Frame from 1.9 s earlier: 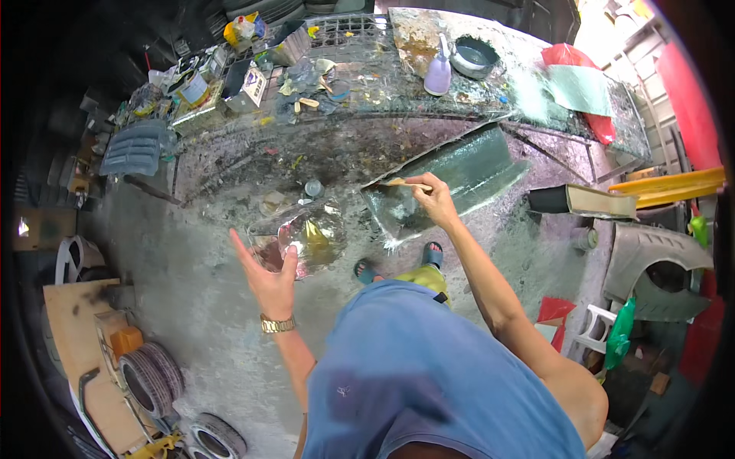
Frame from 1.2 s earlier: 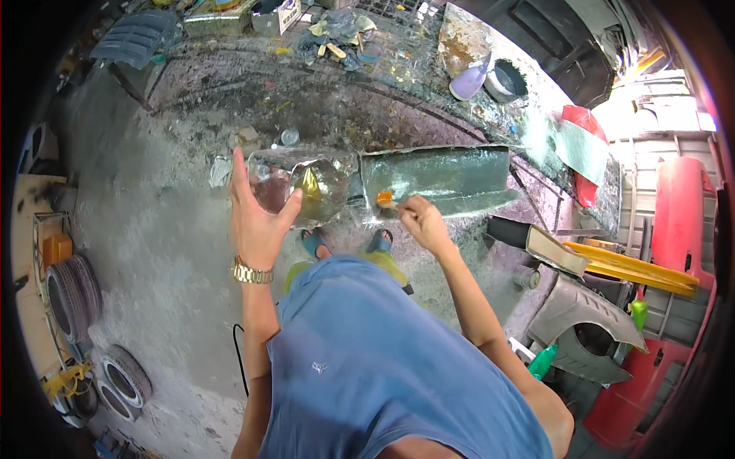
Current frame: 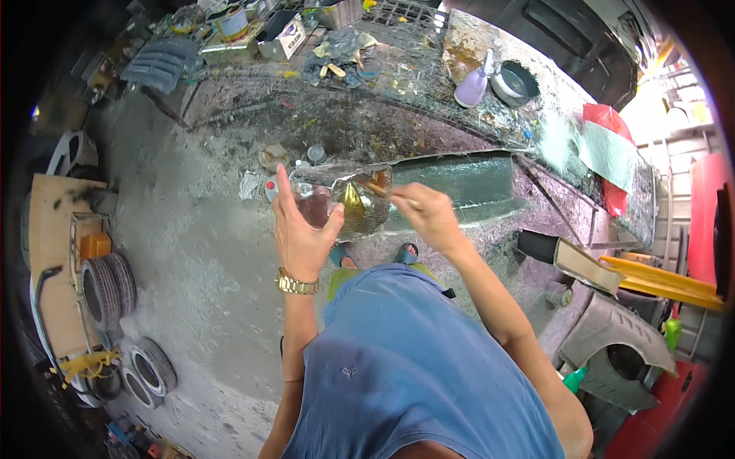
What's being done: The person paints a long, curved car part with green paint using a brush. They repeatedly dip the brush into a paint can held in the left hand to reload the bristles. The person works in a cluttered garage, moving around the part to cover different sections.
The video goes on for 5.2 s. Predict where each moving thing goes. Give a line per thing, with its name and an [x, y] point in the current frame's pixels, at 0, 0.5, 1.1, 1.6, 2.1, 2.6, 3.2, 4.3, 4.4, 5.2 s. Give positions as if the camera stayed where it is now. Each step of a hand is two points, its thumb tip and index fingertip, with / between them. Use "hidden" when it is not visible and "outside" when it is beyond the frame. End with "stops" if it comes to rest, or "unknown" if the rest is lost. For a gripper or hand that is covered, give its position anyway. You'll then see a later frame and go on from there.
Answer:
paintbrush with orange bristles: [390, 195] [427, 189] [457, 210] [385, 197] [393, 198] [433, 208] [419, 216] [422, 199] [432, 199] [400, 219]
shiny cut-open metal paint can: [335, 201] [331, 207] [319, 207] [348, 195] [351, 197] [308, 195] [280, 195] [266, 191] [264, 192] [268, 200]
left hand: [340, 208]/[278, 166] [331, 215]/[265, 188] [316, 216]/[256, 194] [351, 215]/[286, 173] [352, 216]/[289, 174] [291, 210]/[231, 186] [269, 208]/[217, 178] [264, 203]/[216, 171] [261, 201]/[210, 170] [266, 209]/[218, 179]
right hand: [397, 197]/[396, 193] [449, 180]/[440, 184] [465, 218]/[462, 211] [391, 188]/[384, 195] [400, 186]/[391, 198] [442, 209]/[442, 209] [417, 214]/[422, 214] [434, 195]/[432, 195] [447, 196]/[444, 197] [407, 220]/[407, 219]

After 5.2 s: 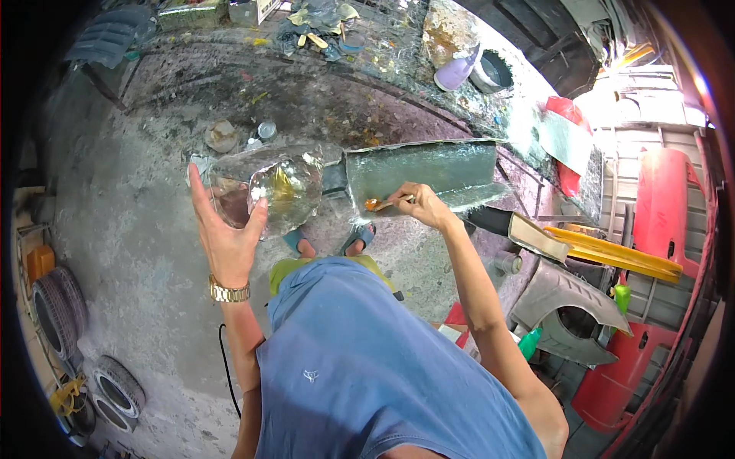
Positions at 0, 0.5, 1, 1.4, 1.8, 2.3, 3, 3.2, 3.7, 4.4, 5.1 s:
paintbrush with orange bristles: [388, 202] [448, 190] [494, 185] [449, 215] [471, 190] [491, 193] [448, 195] [411, 200] [393, 198] [404, 163] [398, 163]
shiny cut-open metal paint can: [263, 190] [279, 182] [305, 191] [309, 195] [311, 194] [298, 197] [281, 199] [271, 205] [258, 209] [242, 186] [246, 167]
left hand: [261, 202]/[194, 167] [260, 197]/[199, 164] [281, 206]/[215, 178] [292, 207]/[224, 179] [290, 208]/[222, 181] [275, 210]/[211, 186] [271, 215]/[198, 196] [264, 222]/[192, 206] [251, 224]/[183, 208] [224, 203]/[162, 170] [224, 173]/[172, 120]
right hand: [398, 204]/[394, 202] [456, 188]/[454, 187] [494, 184]/[493, 182] [449, 232]/[444, 224] [487, 180]/[482, 189] [487, 209]/[486, 200] [442, 205]/[442, 195] [407, 212]/[406, 203] [399, 200]/[397, 198] [412, 171]/[407, 167] [398, 173]/[395, 164]

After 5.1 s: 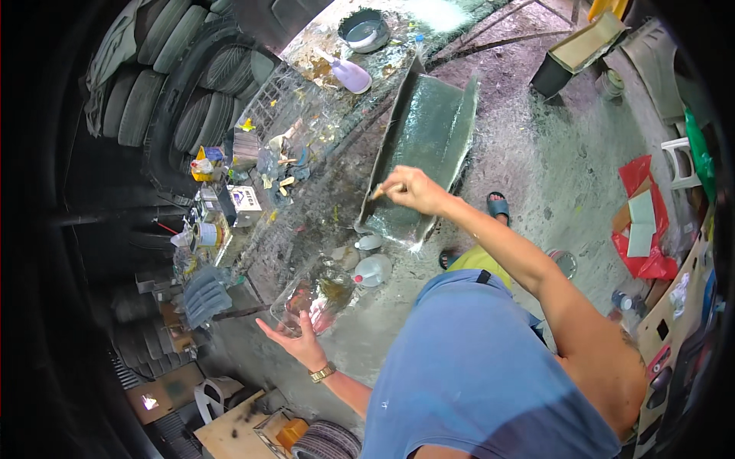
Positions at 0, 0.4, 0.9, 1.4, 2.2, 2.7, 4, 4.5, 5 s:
paintbrush with orange bristles: [385, 189] [407, 175] [397, 157] [406, 134] [383, 201] [414, 141] [403, 112] [408, 82] [391, 153]
shiny cut-open metal paint can: [311, 298] [308, 302] [307, 300] [302, 291] [345, 220] [341, 219] [334, 258] [335, 250] [333, 251]
left hand: [301, 313]/[258, 318] [297, 316]/[256, 322] [293, 318]/[255, 324] [291, 309]/[252, 312] [346, 230]/[279, 219] [333, 231]/[277, 230] [316, 274]/[266, 288] [315, 267]/[259, 281] [318, 268]/[264, 285]
right hand: [392, 194]/[386, 192] [421, 179]/[415, 175] [400, 162]/[399, 158] [410, 152]/[408, 141] [401, 215]/[392, 207] [426, 137]/[420, 137] [408, 109]/[406, 109] [415, 74]/[414, 78] [400, 153]/[394, 151]

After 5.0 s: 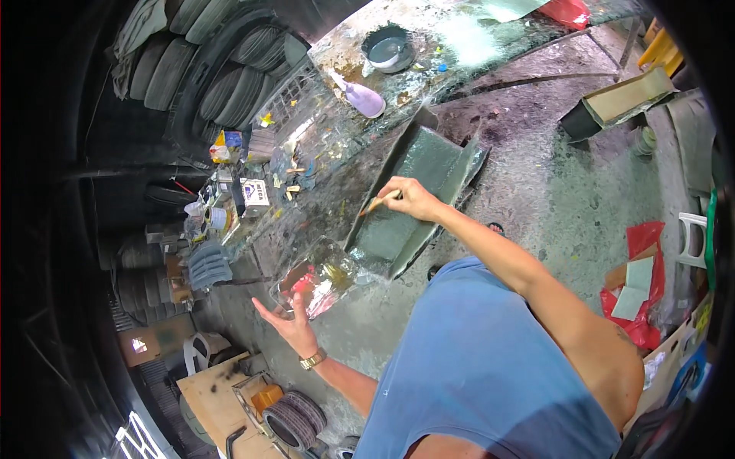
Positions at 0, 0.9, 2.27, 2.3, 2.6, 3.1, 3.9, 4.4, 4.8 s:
paintbrush with orange bristles: [379, 201] [343, 250] [347, 251] [345, 253] [370, 237] [340, 258] [367, 220] [387, 202] [360, 254]
shiny cut-open metal paint can: [312, 281] [314, 258] [225, 266] [224, 266] [222, 276] [232, 279] [234, 284] [249, 276] [267, 284]
left hand: [297, 296]/[255, 298] [312, 264]/[263, 250] [204, 280]/[186, 274] [204, 281]/[185, 275] [204, 287]/[189, 283] [214, 290]/[199, 287] [218, 294]/[202, 290] [230, 288]/[209, 283] [249, 296]/[227, 292]
right hand: [387, 203]/[383, 198] [344, 247]/[350, 244] [341, 269]/[348, 258] [339, 274]/[345, 262] [364, 253]/[371, 243] [331, 280]/[337, 269] [369, 224]/[371, 218] [392, 218]/[390, 210] [369, 267]/[362, 258]

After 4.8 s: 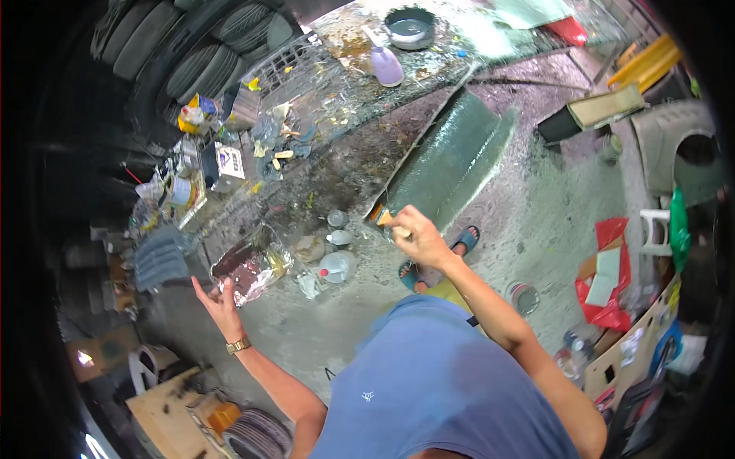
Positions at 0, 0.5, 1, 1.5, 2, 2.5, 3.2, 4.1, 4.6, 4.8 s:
paintbrush with orange bristles: [388, 220] [418, 178] [348, 206] [444, 189] [392, 199] [404, 168] [374, 210] [407, 195] [381, 227] [379, 225]
shiny cut-open metal paint can: [252, 265] [279, 249] [305, 217] [329, 195] [242, 225] [189, 266] [207, 280] [229, 289] [242, 297] [250, 297]
left hand: [227, 281]/[194, 276] [266, 259]/[226, 250] [310, 224]/[247, 188] [309, 202]/[248, 176] [213, 241]/[175, 228] [171, 276]/[154, 278] [188, 289]/[169, 292] [210, 300]/[195, 304] [225, 308]/[208, 313] [231, 308]/[214, 313]
right hand: [399, 236]/[391, 225] [430, 182]/[424, 178] [359, 213]/[358, 205] [477, 192]/[463, 187] [387, 218]/[395, 206] [392, 187]/[404, 177] [360, 240]/[369, 225] [409, 200]/[412, 193] [387, 242]/[381, 229] [387, 239]/[378, 227]

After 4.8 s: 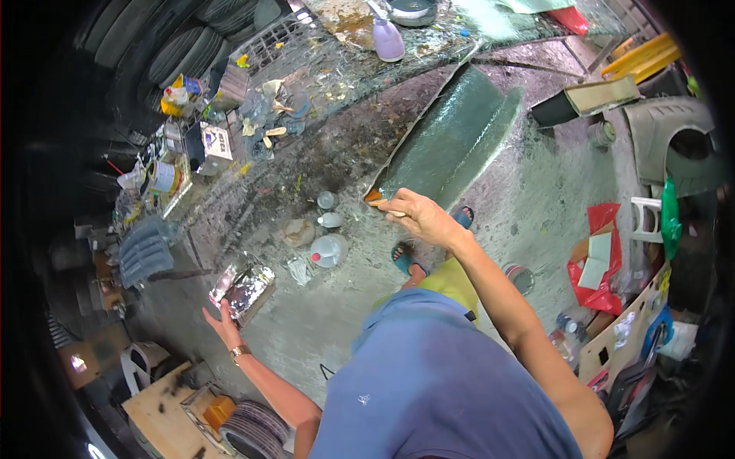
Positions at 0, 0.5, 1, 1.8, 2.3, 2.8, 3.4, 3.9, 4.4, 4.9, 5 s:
paintbrush with orange bristles: [384, 204] [401, 201] [432, 221] [425, 209] [442, 192] [492, 123] [460, 149] [495, 109] [453, 136] [476, 95] [482, 89]
shiny cut-open metal paint can: [241, 288] [247, 300] [256, 290] [272, 286] [277, 285] [291, 298] [361, 343] [370, 329] [370, 324] [392, 335] [402, 335]
left hand: [222, 301]/[204, 307] [229, 311]/[214, 318] [236, 304]/[220, 309] [252, 302]/[236, 306] [259, 299]/[244, 302] [276, 316]/[260, 324] [354, 363]/[339, 380] [363, 351]/[351, 366] [366, 345]/[355, 360] [392, 357]/[381, 372] [401, 358]/[391, 373]
right hand: [393, 219]/[382, 207] [418, 201]/[408, 199] [449, 220]/[441, 218] [423, 208]/[430, 211] [447, 191]/[445, 188] [503, 118]/[498, 116] [467, 150]/[465, 146] [502, 99]/[499, 101] [461, 130]/[460, 129] [484, 85]/[481, 89] [489, 79]/[486, 82]

